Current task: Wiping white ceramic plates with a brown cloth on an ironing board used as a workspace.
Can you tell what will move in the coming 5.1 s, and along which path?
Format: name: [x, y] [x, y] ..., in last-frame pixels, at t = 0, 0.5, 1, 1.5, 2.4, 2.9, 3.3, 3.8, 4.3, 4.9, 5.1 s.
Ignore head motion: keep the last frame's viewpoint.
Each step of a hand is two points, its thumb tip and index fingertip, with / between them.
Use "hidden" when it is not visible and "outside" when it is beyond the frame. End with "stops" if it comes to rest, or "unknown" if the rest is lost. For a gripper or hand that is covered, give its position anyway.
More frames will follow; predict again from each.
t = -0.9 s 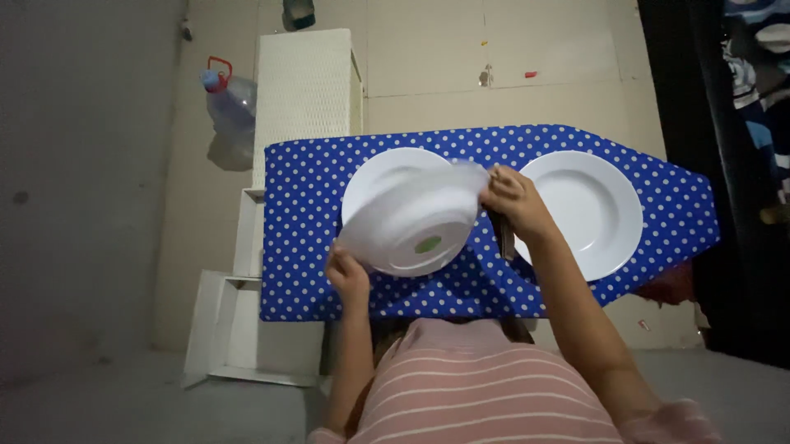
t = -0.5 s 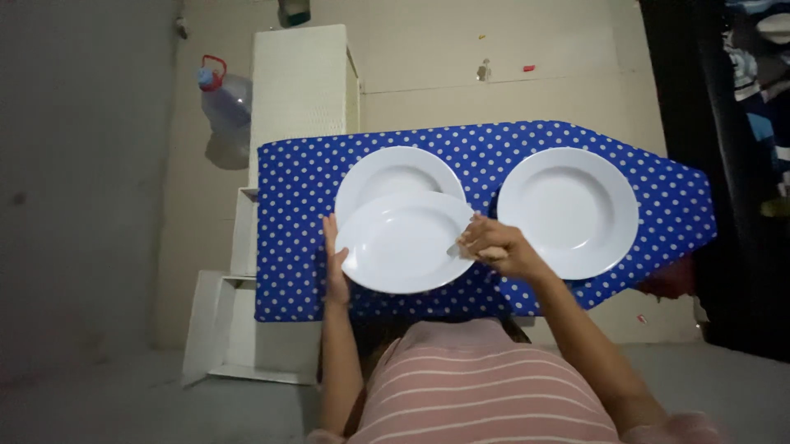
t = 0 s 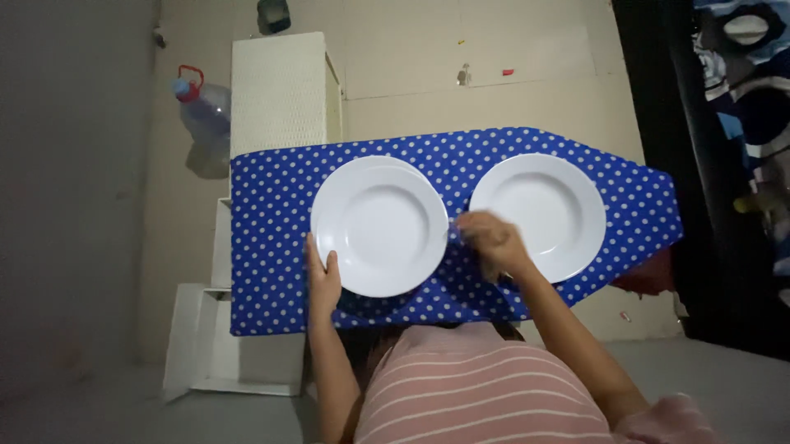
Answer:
white ceramic plate: [379, 231] [363, 211] stops
white ceramic plate: [538, 217] [538, 217] [538, 217] [543, 216] [563, 223] [491, 216] [464, 240] [440, 255] [411, 229] [417, 221] [428, 242]
brown cloth: [486, 257] [534, 227] [553, 221] [558, 212] [580, 190] [494, 258] [465, 204] [437, 195] [473, 200] [493, 208] [496, 194]
left hand: [333, 251]/[309, 234] [449, 240]/[444, 225] [499, 253]/[473, 231] [490, 250]/[470, 232] [518, 236]/[504, 219] [437, 248]/[434, 228] [406, 251]/[410, 230] [387, 257]/[391, 234] [370, 274]/[358, 241] [340, 262]/[351, 229] [374, 268]/[383, 243]
right hand: [475, 227]/[460, 230] [532, 254]/[521, 224] [554, 254]/[553, 195] [551, 218]/[546, 210] [573, 212]/[565, 181] [503, 278]/[480, 257] [460, 233]/[460, 183] [436, 215]/[430, 171] [449, 204]/[456, 197] [471, 205]/[482, 204] [467, 198]/[482, 187]

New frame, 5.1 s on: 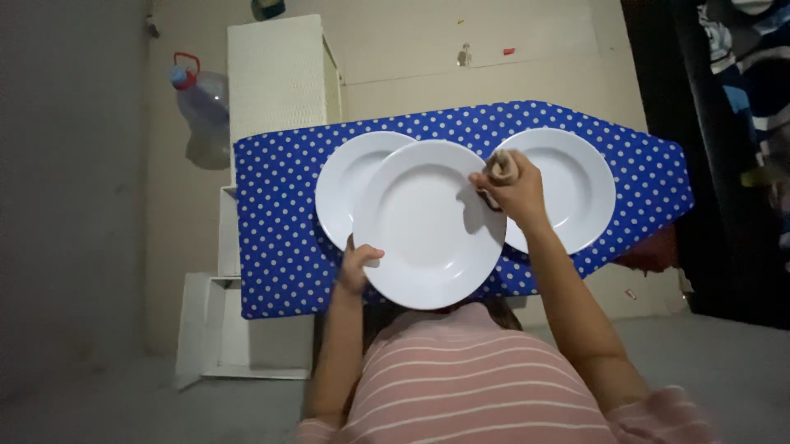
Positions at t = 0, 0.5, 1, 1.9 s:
white ceramic plate: [430, 224] [413, 207] [442, 225] [407, 193]
brown cloth: [499, 173] [437, 200] [401, 200] [486, 195]
left hand: [376, 253]/[383, 228] [381, 255]/[377, 228] [392, 261]/[397, 240] [356, 256]/[363, 240]
right hand: [469, 178]/[483, 167] [436, 226]/[429, 188] [410, 211]/[394, 167] [468, 196]/[471, 189]

